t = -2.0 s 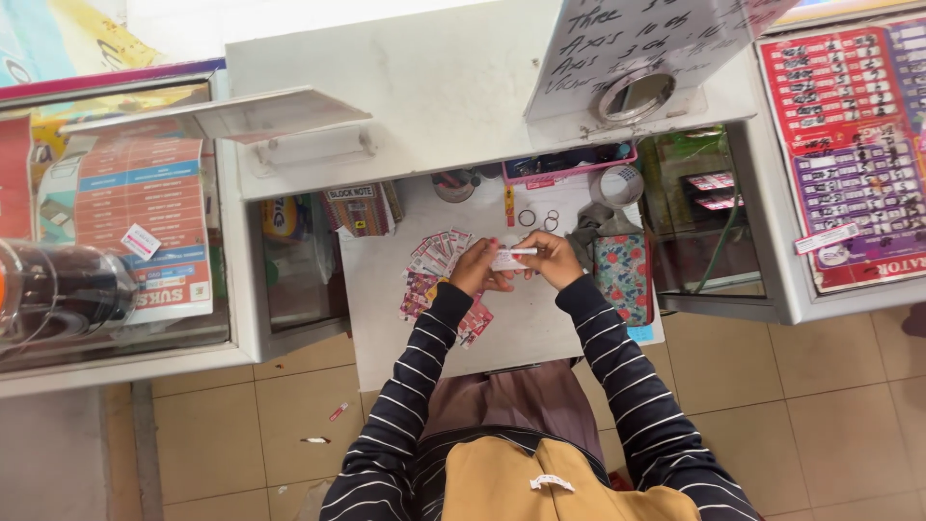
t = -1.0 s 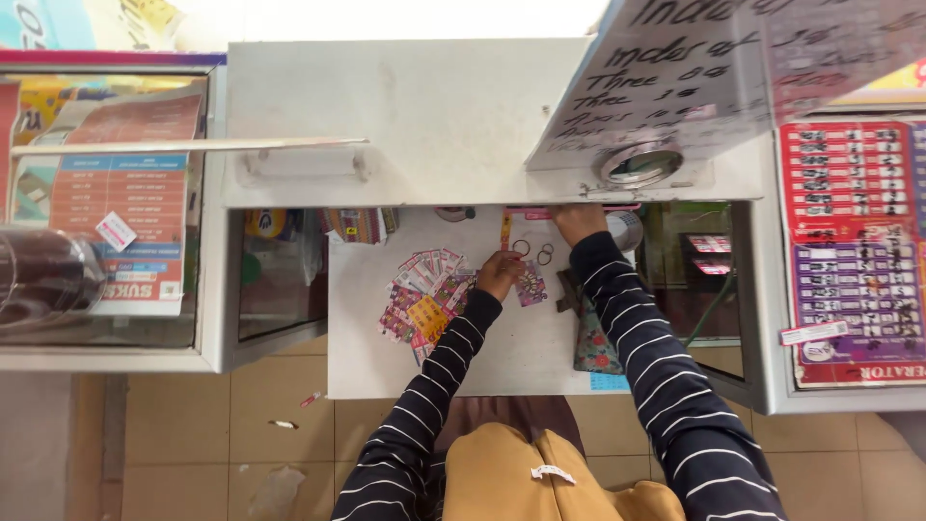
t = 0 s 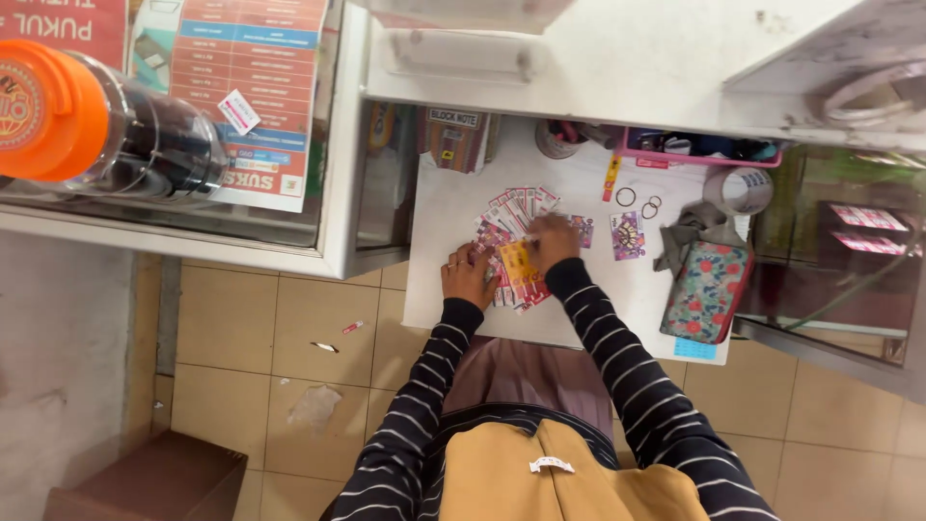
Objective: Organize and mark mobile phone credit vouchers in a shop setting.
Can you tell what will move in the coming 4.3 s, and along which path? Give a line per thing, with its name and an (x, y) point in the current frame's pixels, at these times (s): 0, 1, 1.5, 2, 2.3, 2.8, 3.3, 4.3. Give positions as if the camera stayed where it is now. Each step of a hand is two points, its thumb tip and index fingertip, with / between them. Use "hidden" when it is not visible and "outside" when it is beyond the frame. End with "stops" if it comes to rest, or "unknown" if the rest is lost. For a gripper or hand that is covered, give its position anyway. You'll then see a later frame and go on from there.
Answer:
purple patterned voucher: (627, 236) (627, 236) (627, 236) (627, 236) (613, 220) (571, 201) (566, 185) (566, 185)
pink voucher strip: hidden (562, 217) (590, 234) (653, 238) (601, 236) (583, 207) (601, 228) (572, 225)
pink voucher strip: hidden hidden hidden hidden hidden (517, 229) (531, 227) (599, 224)
pink voucher strip: hidden hidden hidden hidden hidden hidden (515, 212) (531, 221)
pink patterned voucher: hidden hidden hidden (593, 267) (576, 272) (541, 276) stops
left hand: (495, 279)/(491, 247) (555, 251)/(543, 209) (575, 265)/(580, 247) (565, 268)/(572, 256) (555, 283)/(558, 267) (518, 242)/(512, 233) (523, 239)/(517, 212) (529, 236)/(528, 228)
right hand: (526, 240)/(530, 226) (556, 220)/(578, 200) (602, 257)/(626, 225) (659, 248)/(657, 251) (617, 244)/(620, 244) (602, 212)/(600, 213) (614, 215)/(624, 211) (614, 222)/(620, 216)

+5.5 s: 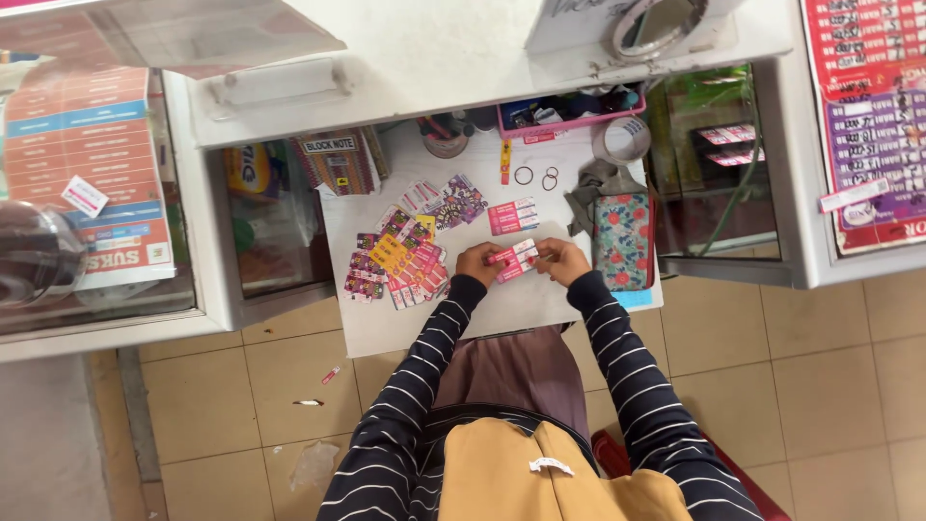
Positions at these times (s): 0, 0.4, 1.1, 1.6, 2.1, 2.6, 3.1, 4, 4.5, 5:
pink voucher strip: (512, 217) (512, 217) (514, 222) (512, 197) (520, 203) stops
pink voucher strip: (514, 259) (525, 252) (520, 250) (520, 250) (521, 244) (532, 227) (532, 253) (532, 253) (529, 247) (513, 243)
left hand: (504, 262)/(502, 252) (498, 255)/(493, 246) (493, 226)/(495, 202) (492, 209)/(492, 199) (481, 218)/(480, 209) (445, 243)/(446, 234) (391, 288)/(387, 279) (402, 289)/(388, 271) (475, 255)/(471, 241) (503, 240)/(502, 232)
right hand: (535, 260)/(534, 250) (537, 261)/(544, 257) (527, 228)/(520, 201) (530, 197)/(532, 181) (531, 256)/(526, 230) (542, 229)/(541, 222) (470, 258)/(484, 242) (487, 248)/(506, 229) (543, 249)/(547, 241) (519, 250)/(522, 248)

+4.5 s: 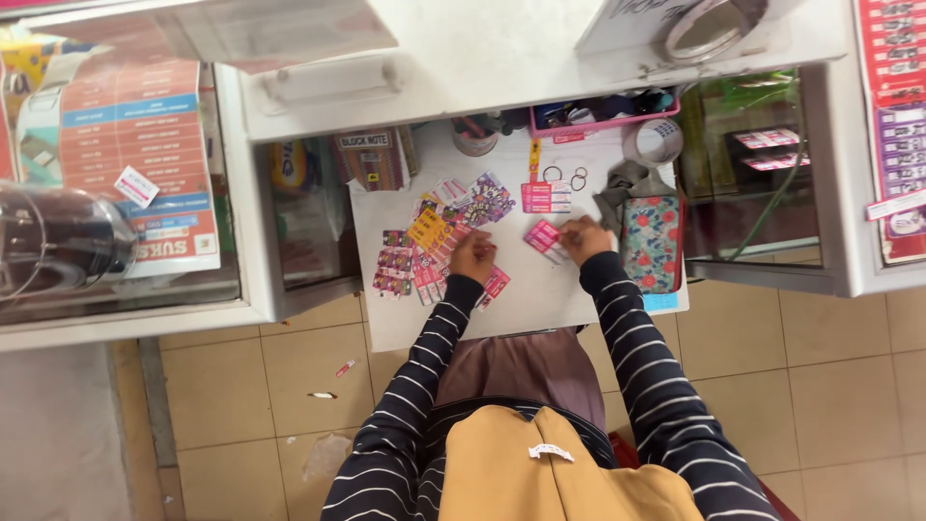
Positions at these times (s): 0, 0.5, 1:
left hand: (490, 248)/(486, 234) (518, 233)/(516, 226) (517, 223)/(515, 218)
right hand: (558, 243)/(562, 235) (536, 243)/(540, 241) (533, 235)/(530, 229)

